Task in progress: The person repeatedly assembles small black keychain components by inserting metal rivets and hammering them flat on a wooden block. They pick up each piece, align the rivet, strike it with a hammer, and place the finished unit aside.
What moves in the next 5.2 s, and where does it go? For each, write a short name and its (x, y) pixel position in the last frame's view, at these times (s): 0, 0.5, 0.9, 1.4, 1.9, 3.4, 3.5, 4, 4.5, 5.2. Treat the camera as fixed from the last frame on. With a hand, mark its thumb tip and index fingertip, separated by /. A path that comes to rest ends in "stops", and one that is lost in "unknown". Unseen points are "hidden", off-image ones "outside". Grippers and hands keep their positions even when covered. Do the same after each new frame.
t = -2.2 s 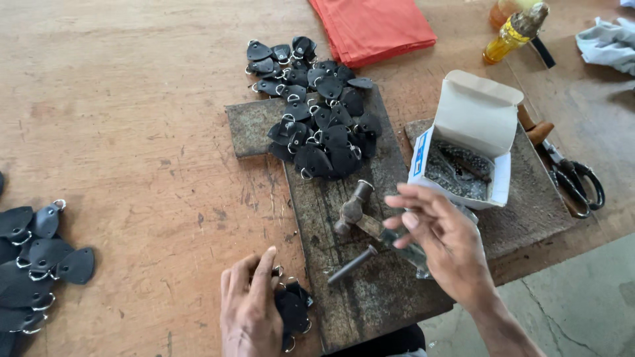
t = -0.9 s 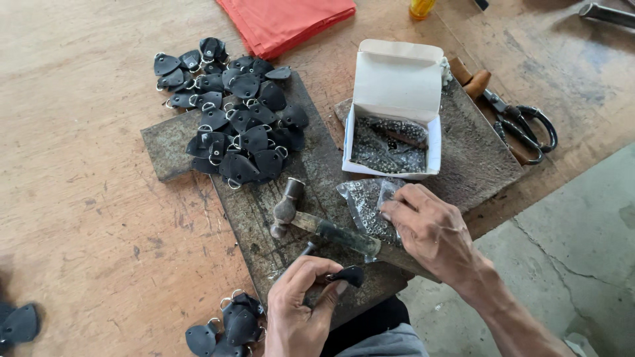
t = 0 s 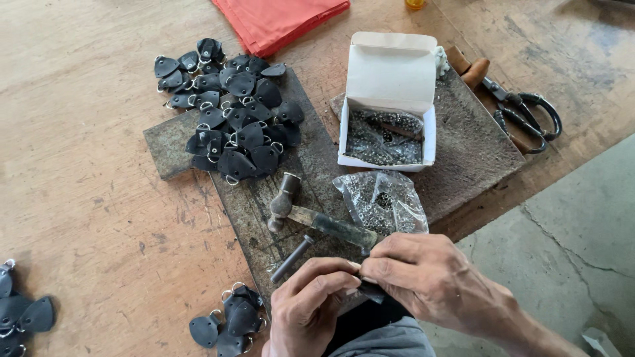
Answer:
metal rivet setter punch: (292, 259) (292, 259) (292, 259) (292, 259) (292, 259) (292, 259) (292, 259) (292, 259) (287, 252) (285, 282)
black leather keychain tab with D-ring: (367, 288) (368, 264) (356, 241) (357, 240) (352, 233) (340, 252) (341, 258) (341, 282) (319, 285) (317, 284)
left hand: (337, 288)/(353, 278) (347, 271)/(355, 254) (348, 256)/(343, 250) (350, 256)/(344, 253) (350, 250)/(349, 241) (352, 267)/(345, 253) (351, 270)/(343, 260) (353, 287)/(343, 278) (295, 258)/(292, 247) (319, 272)/(313, 265)
right hand: (371, 278)/(363, 265) (386, 278)/(365, 254) (398, 149)/(398, 151) (394, 150)/(390, 148) (401, 139)/(396, 138) (353, 255)/(352, 238) (353, 262)/(353, 248) (363, 282)/(362, 269) (341, 262)/(324, 252) (338, 298)/(330, 283)

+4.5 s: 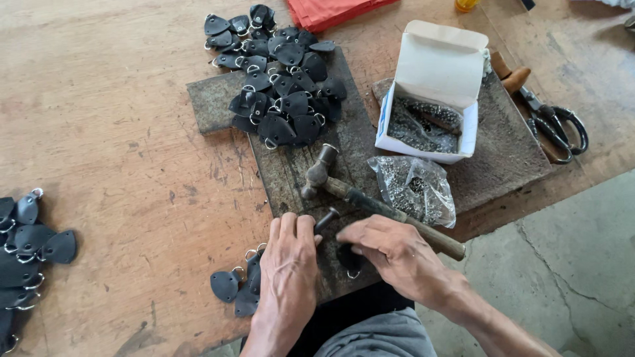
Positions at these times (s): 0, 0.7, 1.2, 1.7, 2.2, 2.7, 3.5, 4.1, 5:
ball-peen hammer with wooden handle: (364, 201) (364, 201) (364, 201) (364, 201) (368, 191) (539, 289) (378, 196) (364, 205) (364, 205)
metal rivet setter punch: (319, 225) (318, 251) (320, 268) (327, 274) (340, 276) (348, 270) (309, 254) (323, 237) (314, 230)
black leather keychain tab with D-ring: (349, 259) (343, 260) (339, 277) (340, 282) (340, 282) (340, 282) (340, 282) (345, 283) (352, 260)
left hand: (314, 238)/(311, 226) (338, 253)/(332, 245) (334, 261)/(328, 253) (337, 266)/(330, 258) (341, 266)/(343, 250) (350, 257)/(346, 245) (324, 246)/(321, 243) (333, 244)/(324, 229) (316, 279)/(308, 260)
right hand: (359, 247)/(345, 235) (349, 283)/(344, 267) (347, 286)/(343, 280) (354, 278)/(352, 263) (349, 181)/(363, 173) (543, 288)/(510, 270) (363, 191)/(359, 156) (347, 287)/(345, 260) (364, 270)/(363, 255)

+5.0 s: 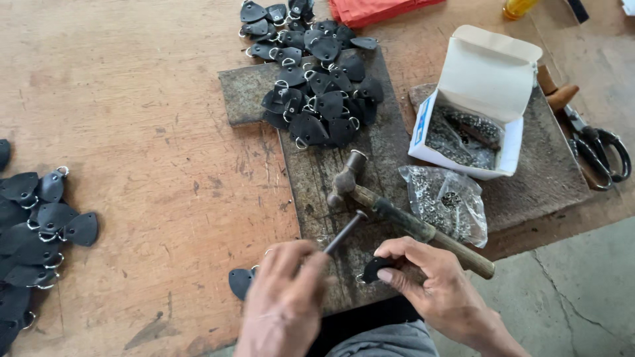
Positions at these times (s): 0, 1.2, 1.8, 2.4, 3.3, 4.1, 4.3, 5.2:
black leather keychain tab with D-ring: (378, 269) (338, 110) stops
black leather keychain tab with D-ring: hidden (290, 264) (365, 263) (402, 283) (401, 263) (391, 248) (385, 243) (371, 224)
left hand: (332, 281)/(327, 261) (294, 264)/(287, 254) (364, 272)/(358, 253) (361, 289)/(383, 279) (374, 263)/(396, 244) (384, 253)/(385, 241) (377, 253)/(378, 240) (367, 240)/(367, 229)
right hand: (381, 276)/(382, 261) (445, 211)/(441, 204) (435, 208)/(436, 203) (407, 273)/(405, 268) (408, 270)/(405, 247) (451, 160)/(447, 158) (450, 149)/(450, 148) (399, 233)/(394, 227)

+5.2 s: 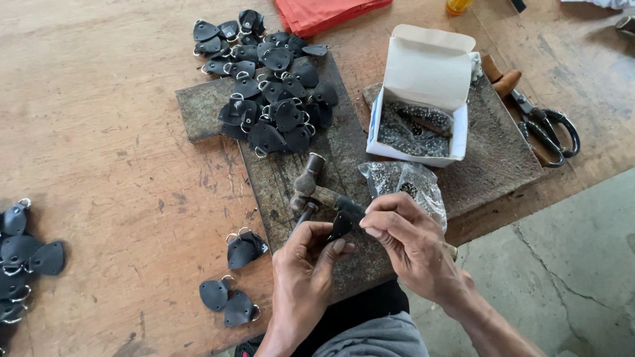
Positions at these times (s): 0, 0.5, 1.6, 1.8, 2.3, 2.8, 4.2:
metal rivet setter punch: (302, 221) (302, 221) (302, 221) (302, 221) (302, 221) (302, 221) (306, 243)
black leather keychain tab with D-ring: (342, 224) (332, 218) (344, 228) (346, 228) (346, 231) (350, 245) (327, 276)
left hand: (340, 240)/(339, 229) (326, 231)/(322, 219) (341, 244)/(347, 239) (343, 245)/(346, 239) (349, 248)/(353, 240) (358, 259)/(349, 246) (324, 255)/(318, 246)
right hand: (370, 230)/(364, 224) (375, 234)/(365, 230) (357, 244)/(350, 235) (357, 245)/(356, 236) (365, 241)/(360, 237) (366, 251)/(371, 235) (334, 289)/(329, 277)

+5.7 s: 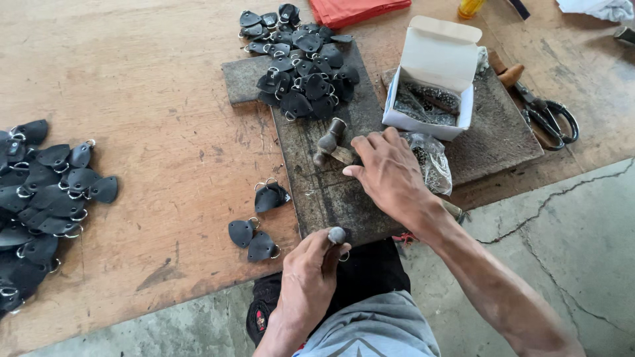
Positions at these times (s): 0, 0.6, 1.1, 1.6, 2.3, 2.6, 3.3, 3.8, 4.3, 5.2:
ball-peen hammer with wooden handle: (372, 172) (437, 215) (592, 295) (370, 184) (352, 197) stops
metal rivet setter punch: (335, 240) (349, 237) (349, 234) (325, 226) (318, 234) (319, 217) (337, 206) stops
black leather keychain tab with D-ring: (341, 246) (341, 246) (341, 246) (341, 246) (345, 244) (351, 258) (366, 184) (323, 107) (335, 102) (335, 102)
black leather keychain tab with D-ring: (278, 193) (278, 193) (278, 193) (278, 193) (278, 193) (278, 193) (278, 193) (274, 202) (276, 180) (363, 209)
left hand: (341, 244)/(338, 236) (350, 241)/(348, 231) (350, 237)/(349, 227) (337, 232)/(336, 226) (332, 241)/(329, 237) (326, 233)/(317, 220) (283, 226)/(271, 200) (288, 227)/(278, 215) (279, 221)/(273, 206) (341, 244)/(339, 233)
right hand: (348, 171)/(358, 147) (412, 208)/(405, 200) (634, 242)/(607, 204) (354, 186)/(351, 153) (347, 262)/(344, 236) (353, 271)/(359, 259) (376, 199)/(380, 189) (334, 143)/(326, 138) (423, 186)/(419, 179) (430, 140)/(427, 138)

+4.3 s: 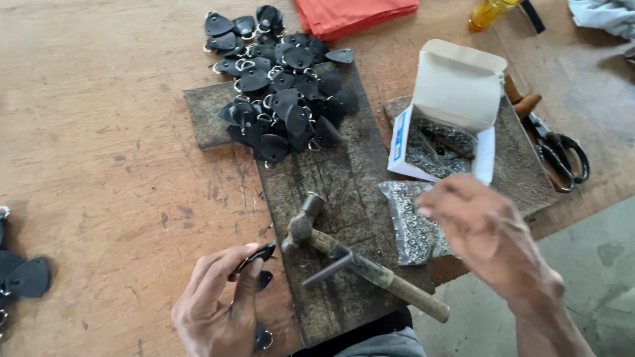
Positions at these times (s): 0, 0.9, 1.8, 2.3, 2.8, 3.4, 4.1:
black leather keychain tab with D-ring: (258, 256) (365, 274) (371, 274) (368, 276) (362, 270) (361, 271) (381, 264)
left hand: (259, 263)/(251, 246) (331, 280)/(328, 269) (334, 283)/(326, 260) (335, 281)/(329, 269) (329, 273)/(326, 258) (330, 270)/(328, 255) (357, 272)/(354, 250)
right hand: (422, 217)/(417, 209) (424, 154)/(420, 150) (411, 213)/(407, 210) (414, 209)/(407, 206) (420, 209)/(412, 202) (421, 215)/(414, 211) (366, 264)/(366, 258)

